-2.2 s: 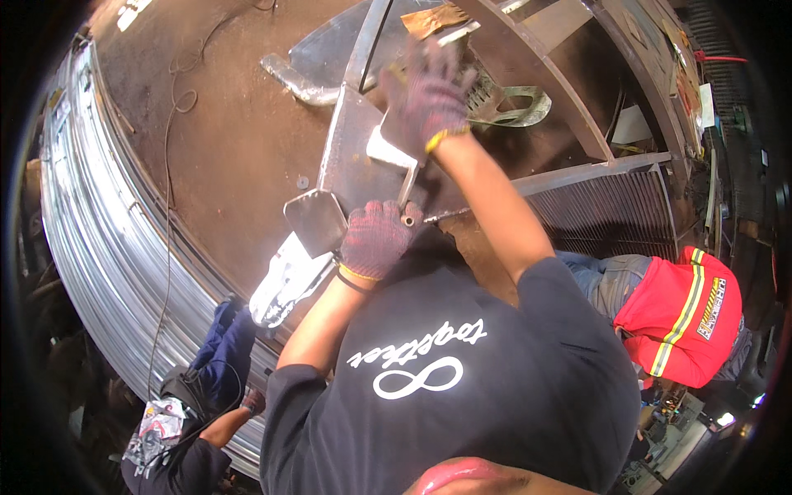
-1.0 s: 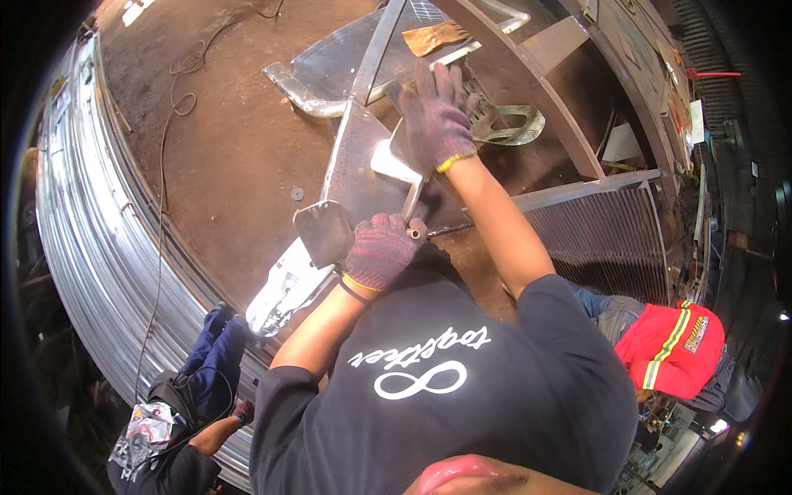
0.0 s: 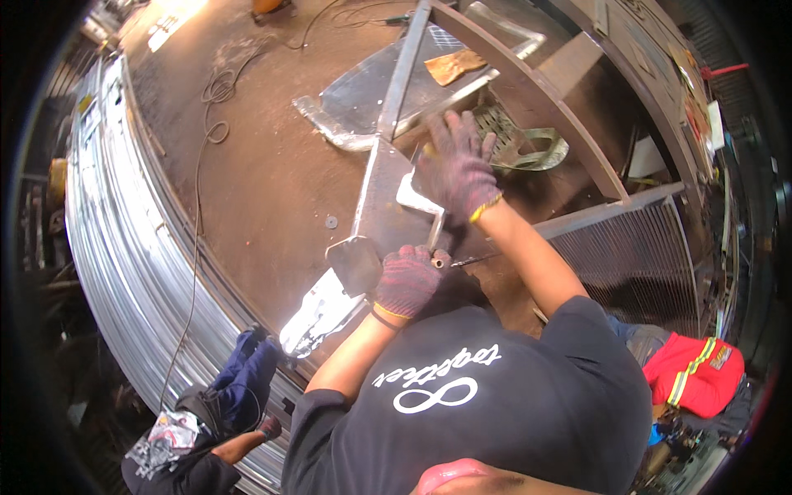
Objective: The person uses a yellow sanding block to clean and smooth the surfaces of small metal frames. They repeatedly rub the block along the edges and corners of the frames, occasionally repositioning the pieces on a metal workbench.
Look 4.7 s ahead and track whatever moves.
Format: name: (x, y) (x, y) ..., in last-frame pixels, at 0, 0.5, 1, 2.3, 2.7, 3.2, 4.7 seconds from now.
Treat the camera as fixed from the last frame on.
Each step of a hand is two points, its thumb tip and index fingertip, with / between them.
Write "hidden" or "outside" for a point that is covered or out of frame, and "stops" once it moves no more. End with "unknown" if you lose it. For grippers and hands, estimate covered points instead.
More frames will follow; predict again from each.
yellow and dark sanding block: (428, 150) (416, 171) (399, 157) hidden hidden (405, 143) hidden
left hand: (430, 271)/(433, 257) (424, 275)/(427, 262) (426, 272)/(428, 264) (632, 154)/(628, 144) (518, 178)/(512, 165) (352, 235)/(329, 235) (365, 240)/(338, 256)
right hand: (415, 159)/(434, 118) (408, 185)/(422, 139) (391, 170)/(400, 122) (405, 197)/(397, 174) (406, 178)/(403, 156) (404, 159)/(398, 129) (398, 149)/(385, 127)

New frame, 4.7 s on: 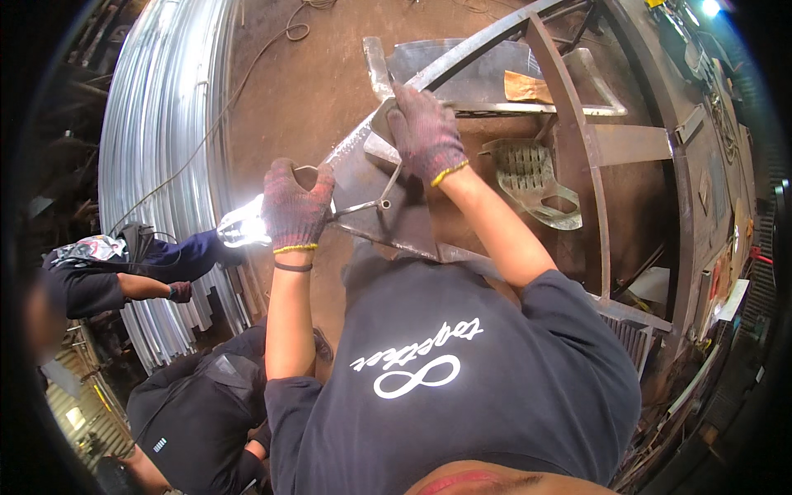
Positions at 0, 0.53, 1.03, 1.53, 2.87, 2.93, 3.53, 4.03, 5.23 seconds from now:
metal bracket with two plates and a tube: (374, 196) (366, 194) (367, 198) (368, 197) (351, 194) (355, 195) (354, 199) (354, 208) (363, 188)
left hand: (322, 168)/(294, 169) (316, 168)/(288, 171) (315, 171)/(288, 173) (316, 172)/(291, 174) (306, 174)/(280, 178) (306, 175)/(280, 180) (301, 175)/(276, 180) (308, 178)/(282, 181) (313, 174)/(312, 162)
right hand: (396, 106)/(400, 83) (371, 102)/(375, 81) (385, 90)/(376, 72) (364, 93)/(358, 65) (388, 128)/(390, 93) (392, 126)/(398, 93) (389, 128)/(389, 94) (374, 147)/(369, 114) (414, 141)/(437, 123)

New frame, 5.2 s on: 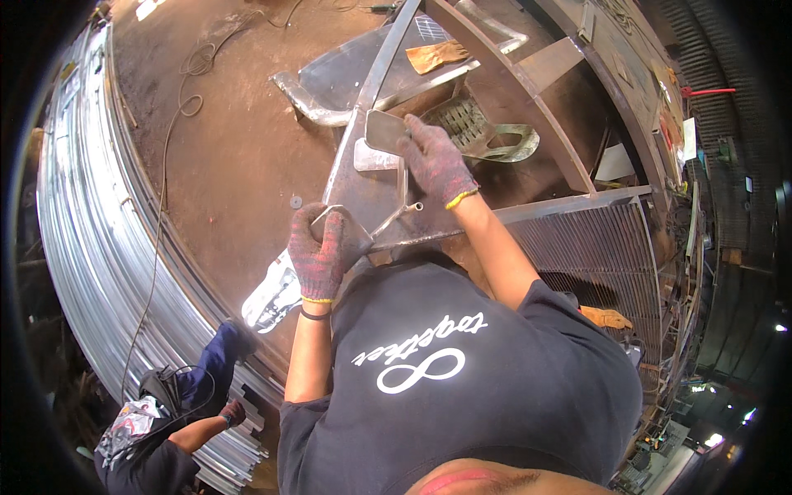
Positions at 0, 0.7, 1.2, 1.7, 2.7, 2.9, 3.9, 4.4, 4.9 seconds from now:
yellow and dark sanding block: hidden (403, 137) (396, 134) (391, 135) (398, 131) (380, 133) (414, 125) (400, 117) (397, 142)
left hand: (336, 215)/(323, 206) (347, 215)/(331, 212) (346, 226)/(339, 224) (345, 225)/(339, 216) (345, 224)/(337, 215) (341, 225)/(337, 217) (351, 229)/(351, 214) (350, 222)/(349, 215) (341, 213)/(325, 205)
right hand: (405, 143)/(412, 119) (404, 165)/(408, 127) (409, 154)/(405, 129) (409, 159)/(400, 133) (411, 155)/(401, 131) (405, 161)/(393, 136) (407, 150)/(400, 127) (411, 137)/(405, 114) (403, 163)/(396, 127)

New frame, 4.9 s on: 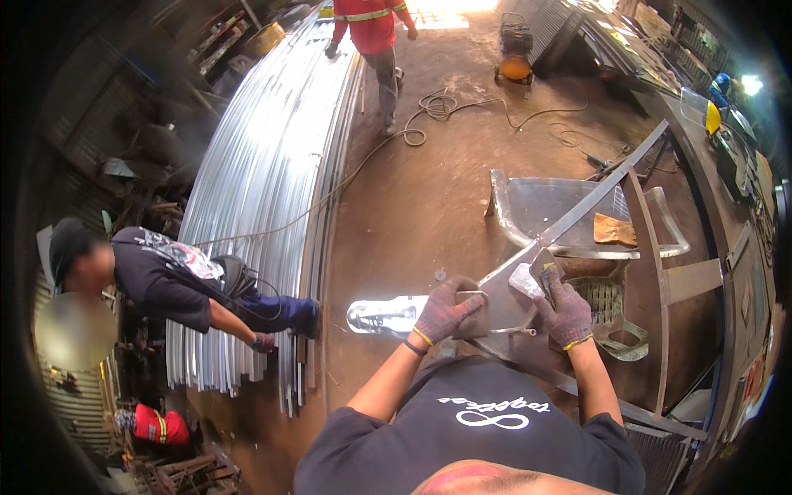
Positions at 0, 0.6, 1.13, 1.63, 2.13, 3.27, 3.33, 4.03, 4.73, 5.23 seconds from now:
yellow and dark sanding block: (547, 280) (543, 272) (548, 269) (553, 265) (548, 267) (534, 259) (539, 268) (531, 265) (557, 260) (567, 260)
left hand: (481, 298)/(474, 286) (453, 279)/(476, 282) (445, 277)/(467, 285) (458, 274)/(484, 283) (460, 278)/(484, 285) (441, 274)/(471, 289) (449, 283)/(471, 290) (453, 273)/(476, 290) (451, 269)/(481, 287) (414, 270)/(456, 277)
right hand: (541, 297)/(553, 268) (551, 291)/(547, 263) (551, 294)/(552, 263) (554, 286)/(553, 263) (548, 285)/(550, 262) (538, 288)/(542, 267) (541, 295)/(545, 273) (533, 289)/(539, 270) (562, 287)/(563, 255) (568, 285)/(566, 262)

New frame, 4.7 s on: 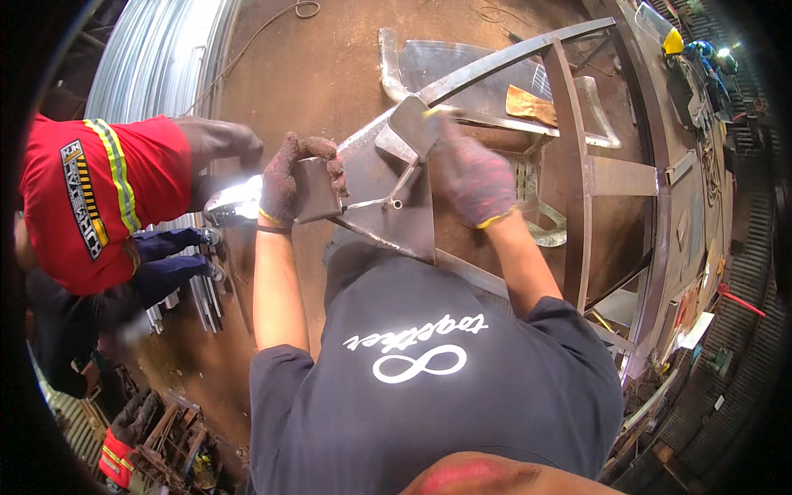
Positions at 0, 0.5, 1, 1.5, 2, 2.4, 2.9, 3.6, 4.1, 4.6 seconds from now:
metal bracket with two plates and a tube: (381, 194) (372, 191) (378, 186) (365, 183) (381, 187) (377, 186) (365, 177) (378, 175) (376, 174) (385, 171)
yellow and dark sanding block: (436, 119) (448, 119) (327, 184) (316, 166) (318, 211) (321, 181) (348, 176) hidden hidden hidden
left hand: (287, 139)/(329, 157) (246, 148)/(304, 147) (312, 161)/(354, 156) (305, 142)/(363, 159) (347, 135)/(378, 168) (351, 136)/(370, 169) (310, 180)/(328, 171) (333, 191)/(336, 166) (333, 239)/(358, 188) (339, 227)/(355, 186)
right hand: (443, 154)/(445, 113) (449, 151)/(447, 121) (330, 212)/(339, 172) (315, 212)/(328, 176) (319, 241)/(330, 205) (316, 214)/(333, 178) (335, 202)/(346, 184) (268, 167)/(276, 135) (252, 165)/(269, 146) (248, 141)/(272, 128)

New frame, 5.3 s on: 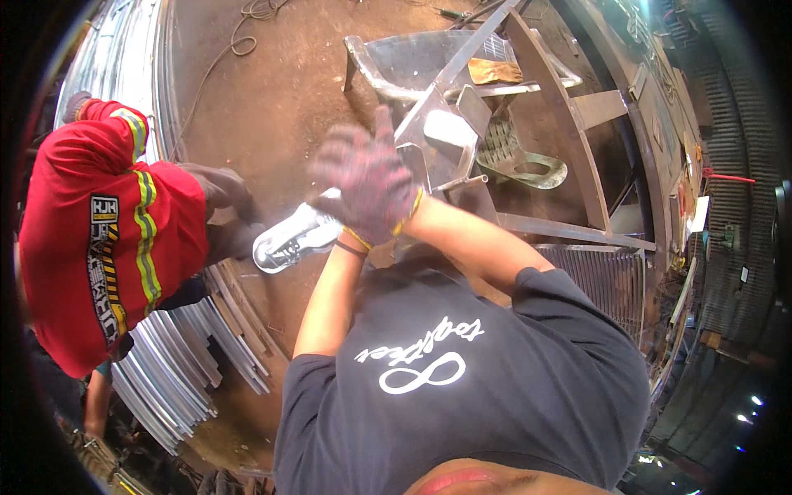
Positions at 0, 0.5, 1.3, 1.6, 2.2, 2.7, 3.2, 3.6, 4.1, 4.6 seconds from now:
metal bracket with two plates and a tube: (443, 171) (437, 152) (441, 154) (420, 175) (424, 166) (414, 182) (414, 182) (413, 181) (426, 180) (402, 178)
yellow and dark sanding block: hidden hidden hidden (373, 223) (374, 203) (416, 232) (316, 251) (336, 206) (333, 206) (331, 234)
left hand: (413, 209)/(400, 155) (412, 206)/(405, 174) (411, 212)/(409, 186) (389, 225)/(387, 192) (403, 212)/(397, 184) (378, 246)/(355, 195) (330, 263)/(314, 228) (356, 209)/(348, 204) (347, 210)/(342, 202) (341, 231)/(338, 221)
right hand: (313, 192)/(315, 158) (318, 142)/(313, 114) (342, 128)/(346, 117) (305, 156)/(312, 148) (303, 135)/(317, 128) (478, 128)/(427, 133) (472, 185)/(471, 124) (420, 198)/(432, 175) (422, 166)/(433, 163) (370, 157)/(397, 158)

